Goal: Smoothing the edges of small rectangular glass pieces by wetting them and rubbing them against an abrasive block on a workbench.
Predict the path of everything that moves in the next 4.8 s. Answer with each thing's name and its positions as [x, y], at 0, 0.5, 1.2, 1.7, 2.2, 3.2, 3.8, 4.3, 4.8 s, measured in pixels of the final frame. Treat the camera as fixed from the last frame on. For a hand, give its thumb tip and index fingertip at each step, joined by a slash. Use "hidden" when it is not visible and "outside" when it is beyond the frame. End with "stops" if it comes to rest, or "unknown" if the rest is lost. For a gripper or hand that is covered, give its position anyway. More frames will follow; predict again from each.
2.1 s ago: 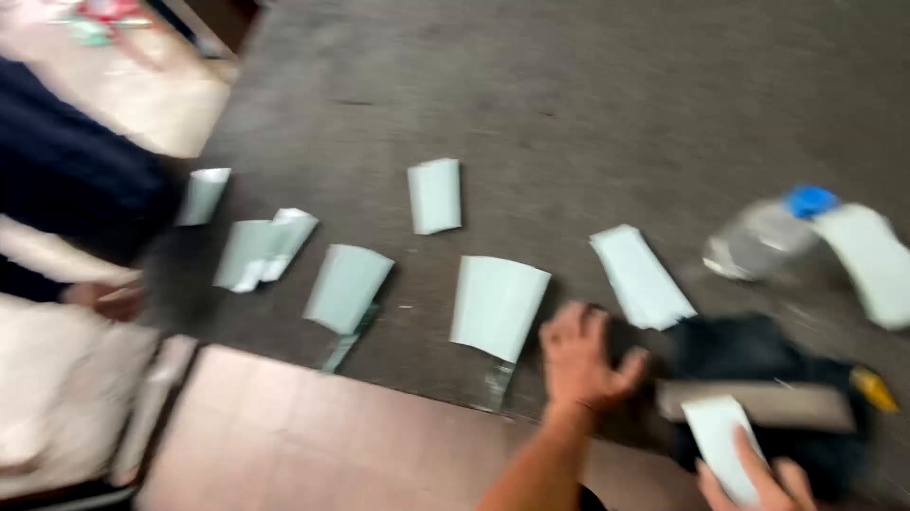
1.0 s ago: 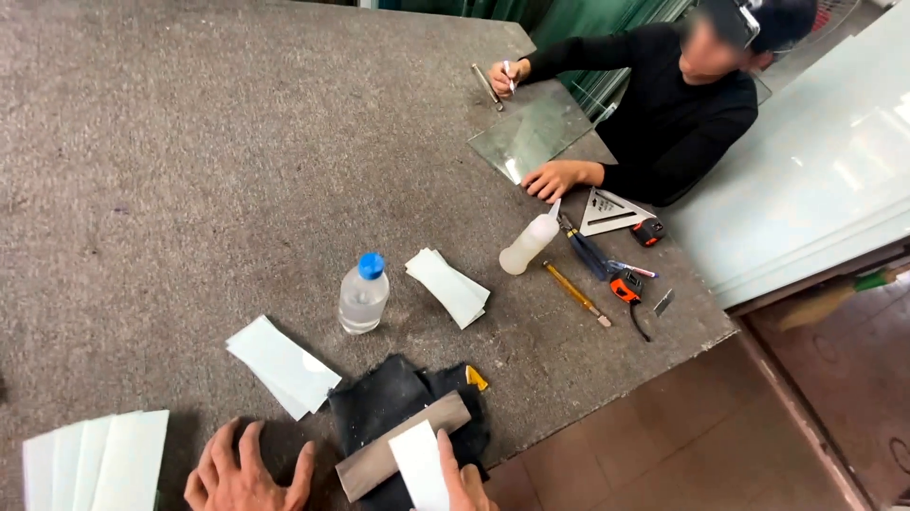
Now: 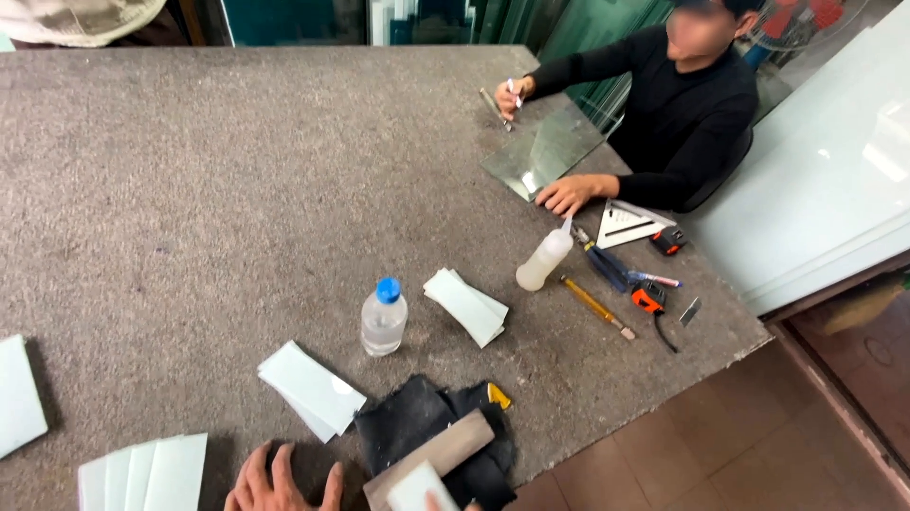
white rectangular glass piece: [421, 493] [463, 457] [441, 503] [476, 470] [454, 501] [423, 489] [455, 467] [472, 500] [433, 502]
left hand: [339, 463]/[290, 447] [337, 460]/[289, 442] [337, 466]/[293, 447] [337, 465]/[294, 447] [337, 466]/[297, 448] [329, 480]/[300, 453] [480, 472]/[439, 447] [467, 459]/[442, 463] [380, 391]/[320, 357]
right hand: [450, 502]/[460, 460] [443, 508]/[459, 447] outside/[442, 481] outside/[470, 462] outside/[468, 469] outside/[442, 501] [473, 506]/[482, 503] [458, 505]/[459, 492] [427, 489]/[435, 498]

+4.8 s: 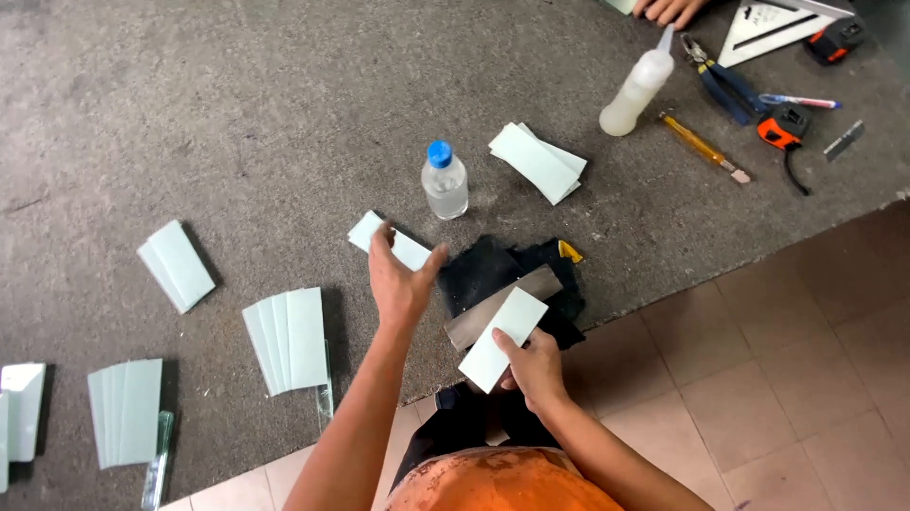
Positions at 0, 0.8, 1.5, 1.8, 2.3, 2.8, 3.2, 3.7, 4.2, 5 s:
white rectangular glass piece: [503, 339] [563, 324] [508, 343] [523, 312] [434, 310] [479, 324] [515, 335] [567, 301] [518, 335] [553, 305]
clear water bottle with blue cap: [445, 182] [433, 311] [449, 317] [423, 212] [325, 168] [442, 176] stops
left hand: [444, 250]/[388, 222] [426, 343]/[417, 299] [436, 345]/[424, 312] [441, 235]/[410, 202] [354, 186]/[310, 158] [420, 310]/[402, 294] [424, 310]/[404, 290] [431, 312]/[408, 291] stops
right hand: [497, 330]/[506, 337] [560, 313]/[563, 327] [505, 334]/[506, 346] [521, 309]/[521, 329] [431, 306]/[437, 323] [532, 280]/[534, 295] [510, 328]/[514, 341] [567, 291]/[570, 310] [513, 327]/[521, 343] [550, 297]/[557, 310]

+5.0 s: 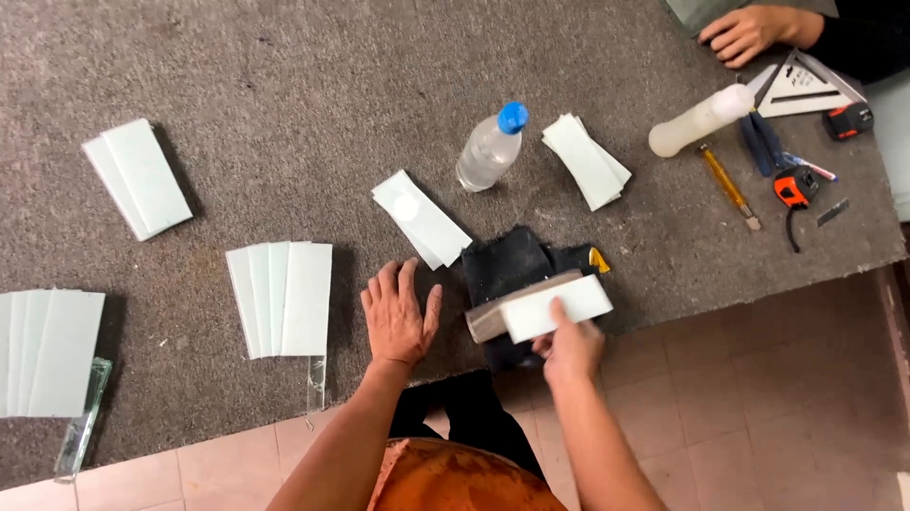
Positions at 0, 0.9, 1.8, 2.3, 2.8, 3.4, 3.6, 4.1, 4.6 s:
white rectangular glass piece: [556, 308] [568, 332] [538, 317] [535, 329] [548, 313] [576, 309] [508, 329] [551, 316] [505, 325]
left hand: [440, 291]/[414, 263] [440, 294]/[414, 268] [497, 337]/[499, 364] [506, 343]/[502, 358] [421, 296]/[409, 285] [436, 296]/[415, 284] stops
right hand: [556, 299]/[557, 313] [559, 325]/[569, 317] [544, 336]/[534, 320] [559, 320]/[547, 344] [557, 306]/[549, 319] [586, 303]/[574, 315] [513, 322]/[513, 334] [559, 308]/[550, 324] [522, 319]/[519, 329]

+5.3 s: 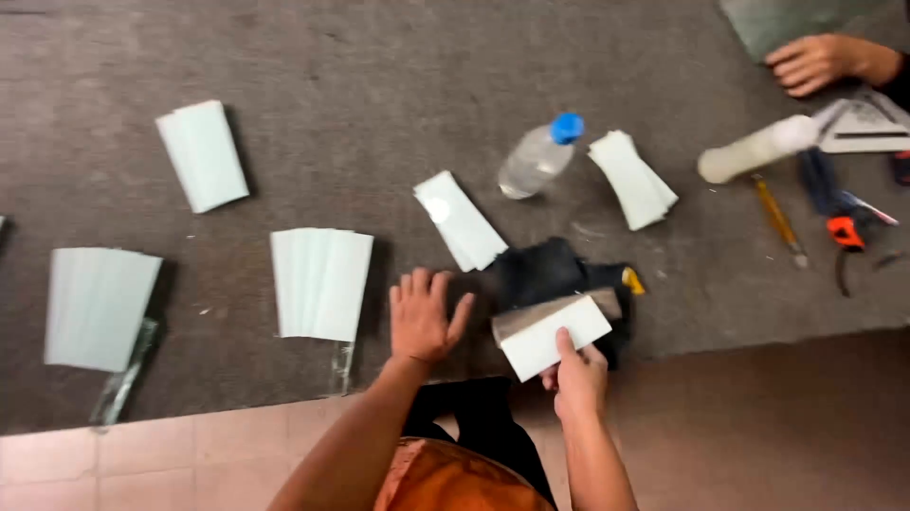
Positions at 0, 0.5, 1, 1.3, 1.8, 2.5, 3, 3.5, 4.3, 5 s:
white rectangular glass piece: [555, 338] [577, 333] [565, 333] [647, 336] [624, 363] [599, 327] [545, 348] [658, 330] [580, 338] [662, 197]
left hand: [471, 298]/[449, 283] [477, 299]/[456, 285] [478, 298]/[459, 284] [477, 296]/[460, 281] [474, 298]/[455, 282] [472, 298]/[453, 282] [476, 300]/[455, 281] [479, 301]/[455, 284] [480, 302]/[456, 286] [477, 236]/[432, 251]
right hand: [569, 331]/[561, 341] [578, 331]/[568, 341] [577, 330]/[567, 343] [657, 330]/[664, 329] [643, 347]/[625, 353] [600, 334]/[605, 338] [568, 342]/[575, 343] [662, 329]/[667, 332] [569, 342]/[567, 347] [670, 176]/[668, 184]

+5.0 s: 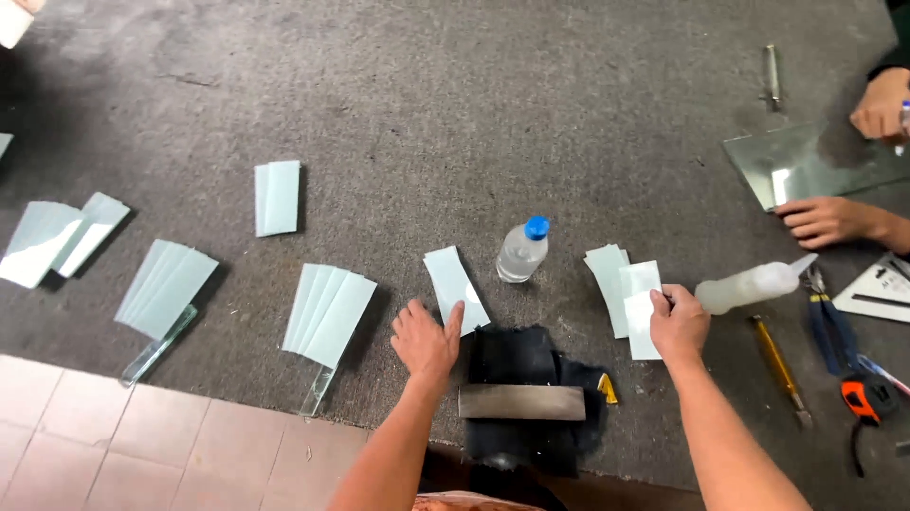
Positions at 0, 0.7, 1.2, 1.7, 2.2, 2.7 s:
clear water bottle with blue cap: [522, 250] [522, 250] [522, 250] [516, 250] [479, 365] [443, 411]
white rectangular glass piece: [458, 288] [433, 290] [552, 390] [640, 420] [663, 436] [651, 423]
left hand: [462, 302]/[424, 307] [432, 299]/[414, 297] [531, 396]/[515, 401] [538, 275]/[500, 227] [470, 395]/[469, 351] [417, 437]/[422, 397]
right hand: [658, 293]/[657, 299] [654, 408]/[652, 397] [551, 389]/[541, 381] [648, 422]/[646, 404] [662, 431]/[667, 425] [649, 421]/[654, 412]

